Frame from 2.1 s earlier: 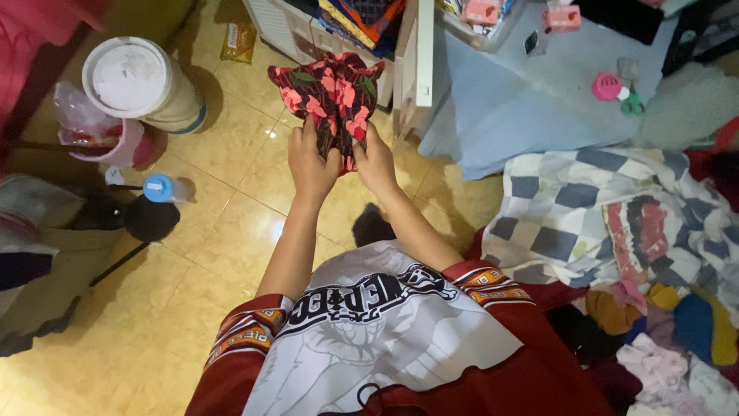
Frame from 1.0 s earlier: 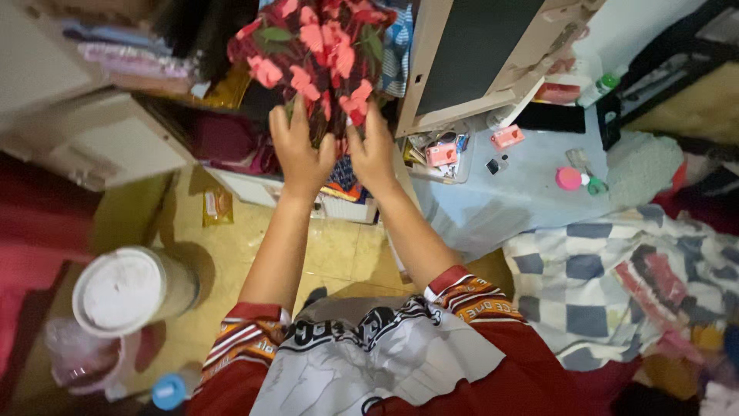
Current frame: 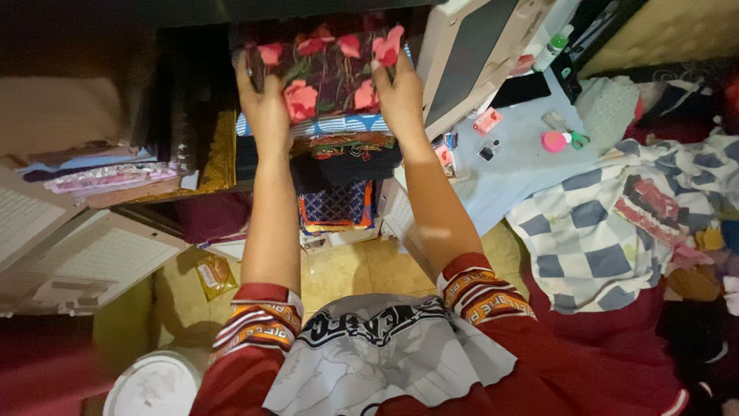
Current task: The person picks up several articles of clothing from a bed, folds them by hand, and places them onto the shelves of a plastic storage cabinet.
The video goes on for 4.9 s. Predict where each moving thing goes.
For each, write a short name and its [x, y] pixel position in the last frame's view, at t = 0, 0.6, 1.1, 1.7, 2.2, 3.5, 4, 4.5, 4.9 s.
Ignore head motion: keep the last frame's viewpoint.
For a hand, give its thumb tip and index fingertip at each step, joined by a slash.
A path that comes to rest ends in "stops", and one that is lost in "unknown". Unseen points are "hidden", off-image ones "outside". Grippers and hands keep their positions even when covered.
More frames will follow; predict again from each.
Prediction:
dark floral cloth with pink flowers: [326, 72] [328, 75] [330, 80] [321, 82] [319, 85] [337, 83] stops
left hand: [278, 79]/[251, 48] [288, 71]/[277, 51] [307, 93]/[276, 47] [294, 58]/[275, 62] [278, 62]/[255, 53] [316, 124]/[312, 80] [325, 118]/[323, 114] [301, 120]/[303, 106] [294, 110]/[299, 105]
right hand: [376, 62]/[386, 53] [378, 72]/[384, 51] [347, 83]/[372, 42] [336, 69]/[367, 36] [337, 84]/[353, 45] [370, 120]/[369, 71] [375, 91]/[367, 77] [360, 105]/[356, 96] [371, 102]/[369, 98]

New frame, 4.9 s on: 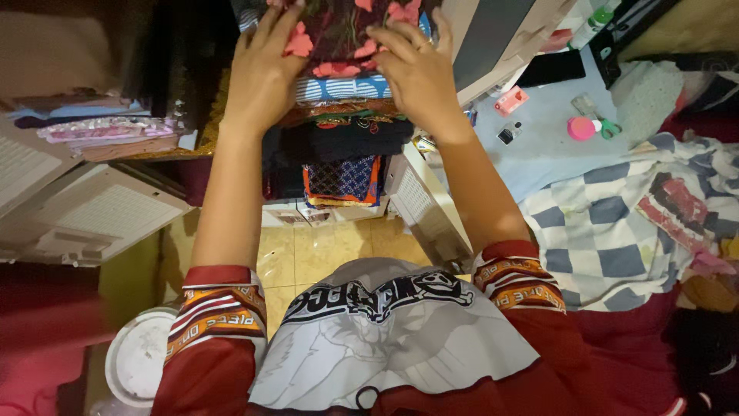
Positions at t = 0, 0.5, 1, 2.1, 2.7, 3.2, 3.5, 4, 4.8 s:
dark floral cloth with pink flowers: [337, 32] [354, 33] [344, 34] hidden hidden hidden hidden hidden hidden
left hand: [295, 69]/[300, 63] [343, 72]/[333, 20] [428, 142]/[442, 111] outside outside outside outside outside outside
right hand: [379, 66]/[378, 61] [346, 88]/[363, 23] [428, 144]/[463, 94] outside outside outside outside outside outside

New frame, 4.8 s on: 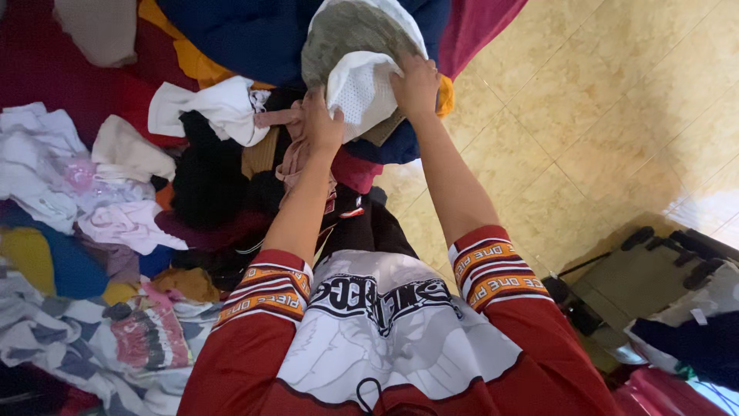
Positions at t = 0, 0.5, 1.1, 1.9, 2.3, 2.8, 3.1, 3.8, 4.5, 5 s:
white knit cap: [363, 92] [360, 39] [378, 94] [349, 106] [311, 181] [312, 291] [322, 393] outside outside outside
left hand: [338, 110]/[324, 87] [317, 66]/[322, 50] [352, 107]/[345, 100] [325, 132]/[319, 123] [321, 229]/[298, 217] [332, 335]/[313, 336] outside outside outside outside
right hand: [394, 77]/[399, 54] [418, 49]/[405, 35] [407, 54]/[409, 44] [381, 102]/[388, 90] [349, 193]/[338, 178] [343, 306]/[328, 300] outside outside outside outside

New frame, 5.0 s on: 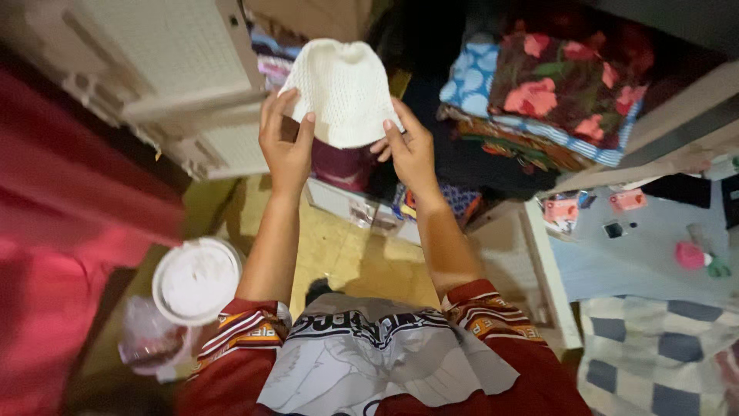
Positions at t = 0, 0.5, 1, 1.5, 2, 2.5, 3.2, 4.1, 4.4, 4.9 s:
white knit cap: [341, 92] outside outside [325, 4] [323, 0] outside outside hidden hidden hidden
left hand: [310, 116]/[294, 93] outside outside outside outside [294, 42]/outside [511, 246]/[535, 211] outside outside outside
right hand: [387, 121]/[389, 97] outside outside [322, 9]/outside [318, 15]/outside [330, 51]/[360, 11] [519, 258]/[566, 240] outside outside outside

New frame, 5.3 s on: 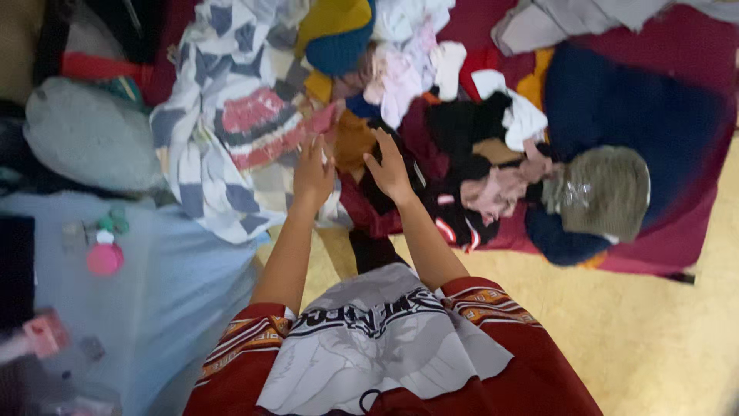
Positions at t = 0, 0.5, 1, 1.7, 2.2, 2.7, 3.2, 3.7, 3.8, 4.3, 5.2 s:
blue knit beanie: [341, 47] [341, 47] [338, 27] [327, 101] [240, 157] [140, 203] [124, 274] [150, 297] [152, 312] outside outside
mustard yellow beanie: [335, 16] [335, 16] [333, 4] [326, 78] [321, 134] [321, 134] [321, 134] [321, 134] [321, 134] [321, 134] hidden
left hand: [331, 160]/[319, 135] [333, 83]/[322, 53] [320, 51]/[317, 40] [288, 114]/[288, 89] [203, 137]/[218, 124] [98, 214]/[95, 187] [38, 314]/[58, 281] [99, 345]/[121, 329] [101, 358]/[127, 335] outside outside
right hand: [368, 155]/[375, 130] [355, 75]/[357, 48] [356, 37]/[354, 29] [347, 61]/[349, 46] [243, 143]/[232, 107] [145, 171]/[122, 151] [140, 236]/[140, 225] [132, 265]/[122, 256] [128, 280]/[118, 274] outside outside

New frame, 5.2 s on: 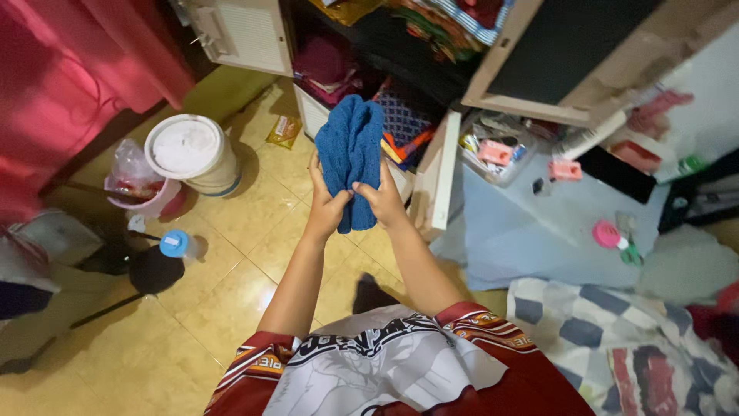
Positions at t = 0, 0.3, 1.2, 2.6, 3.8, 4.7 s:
blue knit beanie: [350, 159] [318, 94] outside outside outside outside
left hand: [348, 193]/[319, 148] [313, 123]/[289, 77] outside outside outside outside
right hand: [356, 186]/[371, 143] [321, 120]/[335, 80] outside outside outside outside

